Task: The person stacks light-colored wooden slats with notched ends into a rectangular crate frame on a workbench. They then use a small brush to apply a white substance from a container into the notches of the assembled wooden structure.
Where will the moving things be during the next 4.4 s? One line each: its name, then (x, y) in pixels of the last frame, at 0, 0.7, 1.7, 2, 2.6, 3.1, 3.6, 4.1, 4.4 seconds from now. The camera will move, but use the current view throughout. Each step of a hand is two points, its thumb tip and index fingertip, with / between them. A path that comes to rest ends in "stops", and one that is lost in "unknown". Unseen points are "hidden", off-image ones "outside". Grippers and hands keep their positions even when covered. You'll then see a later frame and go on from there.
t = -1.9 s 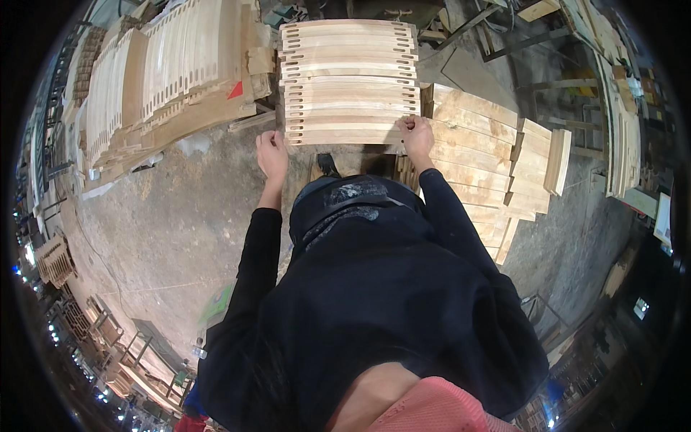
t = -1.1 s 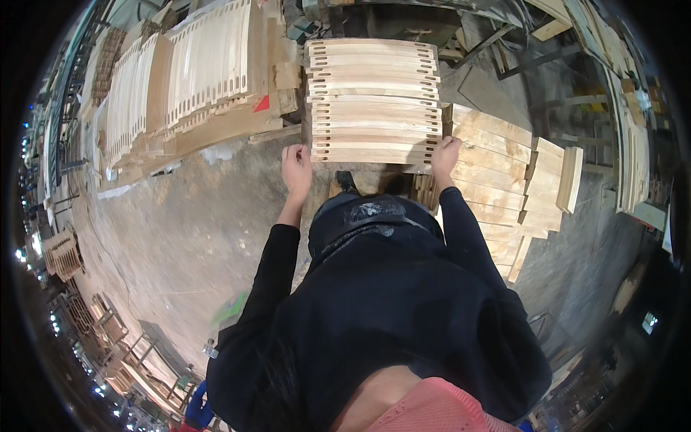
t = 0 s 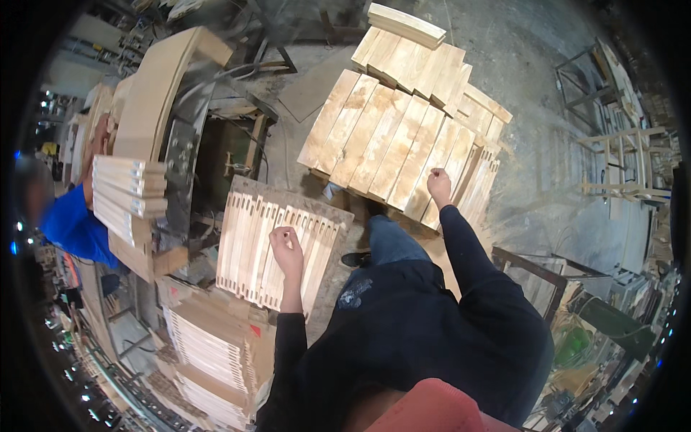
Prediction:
bundle of notched wooden slats: (407, 26) (407, 26) (401, 41) (401, 41) (378, 99) (365, 115) (404, 101) (403, 121) (409, 121)
left hand: (290, 230)/(288, 228) (396, 125)/(395, 118) (405, 54)/(395, 64) (402, 59)/(387, 67) (368, 149)/(349, 120) (366, 151)/(348, 127) (311, 215)/(290, 205) (323, 262)/(306, 258) (323, 255)/(310, 252)
right hand: (430, 171)/(430, 167) (462, 57)/(452, 60) (434, 60)/(424, 68) (403, 62)/(408, 68) (392, 134)/(397, 117) (378, 111)/(368, 105) (408, 126)/(427, 100) (406, 142)/(425, 114) (408, 138)/(428, 115)

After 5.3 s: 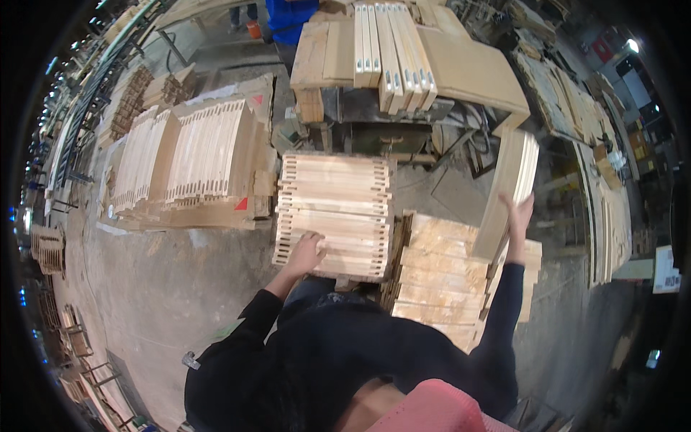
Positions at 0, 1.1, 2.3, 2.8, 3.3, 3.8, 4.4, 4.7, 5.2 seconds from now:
bundle of notched wooden slats: (510, 192) (489, 252) (484, 295) (469, 303) (486, 315) (478, 318) (474, 320) (469, 315) (452, 249)
left hand: (327, 248)/(325, 235) (320, 256)/(322, 241) (325, 269)/(327, 257) (324, 273)/(325, 261) (323, 271)/(325, 259) (324, 274)/(324, 262) (341, 276)/(344, 266) (392, 286)/(397, 275) (362, 282)/(362, 268)
right hand: (504, 197)/(526, 190) (475, 253)/(509, 254) (470, 299)/(496, 306) (453, 306)/(478, 318) (473, 314)/(489, 333) (468, 315)/(482, 337) (478, 318)/(478, 325) (475, 315)/(473, 312) (445, 258)/(472, 250)

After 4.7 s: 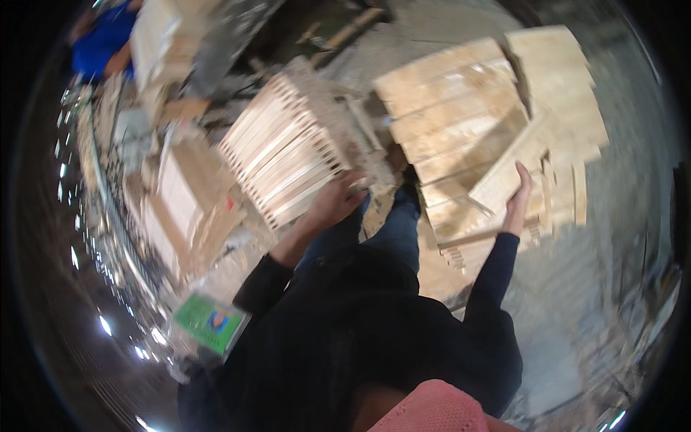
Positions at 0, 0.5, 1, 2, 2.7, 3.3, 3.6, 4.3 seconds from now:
bundle of notched wooden slats: (513, 164) (421, 97) (349, 108) (262, 153) (283, 144) (270, 189) (286, 178) (273, 187)
left hand: (362, 193)/(363, 176) (324, 212)/(319, 196) (294, 237)/(287, 224) (270, 220)/(264, 209) (269, 198)/(277, 180) (279, 209)/(252, 176) (276, 214)/(245, 188) (264, 224)/(237, 214)
right hand: (517, 163)/(519, 157) (417, 116)/(451, 82) (353, 124)/(350, 79) (277, 176)/(263, 135) (278, 154)/(295, 135) (339, 120)/(361, 109) (322, 117)/(334, 107) (297, 144)/(304, 117)

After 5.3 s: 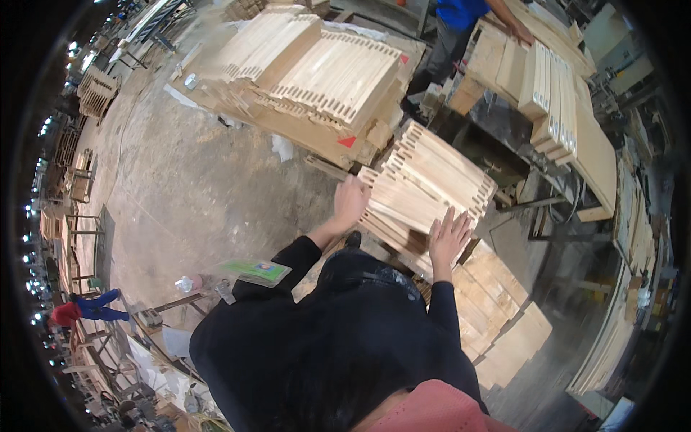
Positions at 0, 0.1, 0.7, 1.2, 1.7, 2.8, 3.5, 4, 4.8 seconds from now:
bundle of notched wooden slats: (410, 212) (403, 209) (408, 205) (407, 204) (417, 209) (428, 211) (419, 207) (428, 203) (350, 221)
left hand: (365, 186)/(361, 187) (357, 178)/(353, 181) (370, 193)/(366, 191) (362, 175)/(358, 174) (373, 185)/(368, 184) (398, 217)/(418, 182) (398, 216)/(419, 182) (396, 213)/(422, 175) (341, 228)/(348, 214)

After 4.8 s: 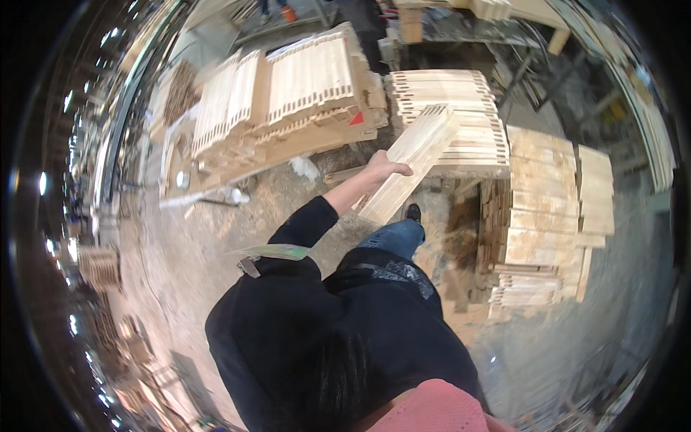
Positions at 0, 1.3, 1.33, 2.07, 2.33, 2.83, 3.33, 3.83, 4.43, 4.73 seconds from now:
bundle of notched wooden slats: (410, 162) (268, 77) stops
bundle of notched wooden slats: (462, 158) (462, 158) (462, 158) (455, 158) (459, 167) (458, 160) (460, 166) (459, 168) (373, 67) (299, 65)
left hand: (408, 171)/(403, 162) (287, 83)/(264, 75) (288, 84)/(264, 75) (272, 84)/(264, 69) (270, 82)/(265, 69) (270, 81)/(265, 68) (269, 81)/(264, 69) (268, 82)/(262, 69) stops
right hand: (442, 314)/(437, 318) (444, 165)/(460, 166) (446, 158)/(465, 162) (436, 143)/(473, 171) (444, 146)/(474, 179) (446, 146)/(480, 171) (453, 153)/(481, 184) (463, 162)/(468, 168) (372, 64)/(386, 62) (291, 66)/(311, 50)

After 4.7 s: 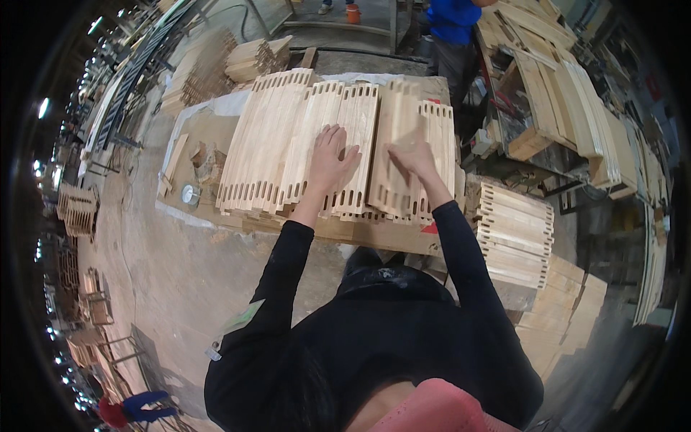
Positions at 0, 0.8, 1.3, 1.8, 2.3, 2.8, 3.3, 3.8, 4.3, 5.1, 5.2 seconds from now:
left hand: (354, 148)/(341, 129) (390, 198)/(377, 165) (383, 212)/(380, 179) (376, 206)/(368, 178) (349, 183)/(347, 170) (345, 181)/(345, 169) (341, 182)/(343, 168) stops
right hand: (390, 145)/(415, 127) (409, 149)/(403, 144) (405, 153)/(402, 145) (411, 154)/(406, 147) (407, 162)/(404, 152) (403, 169)/(401, 153) stops

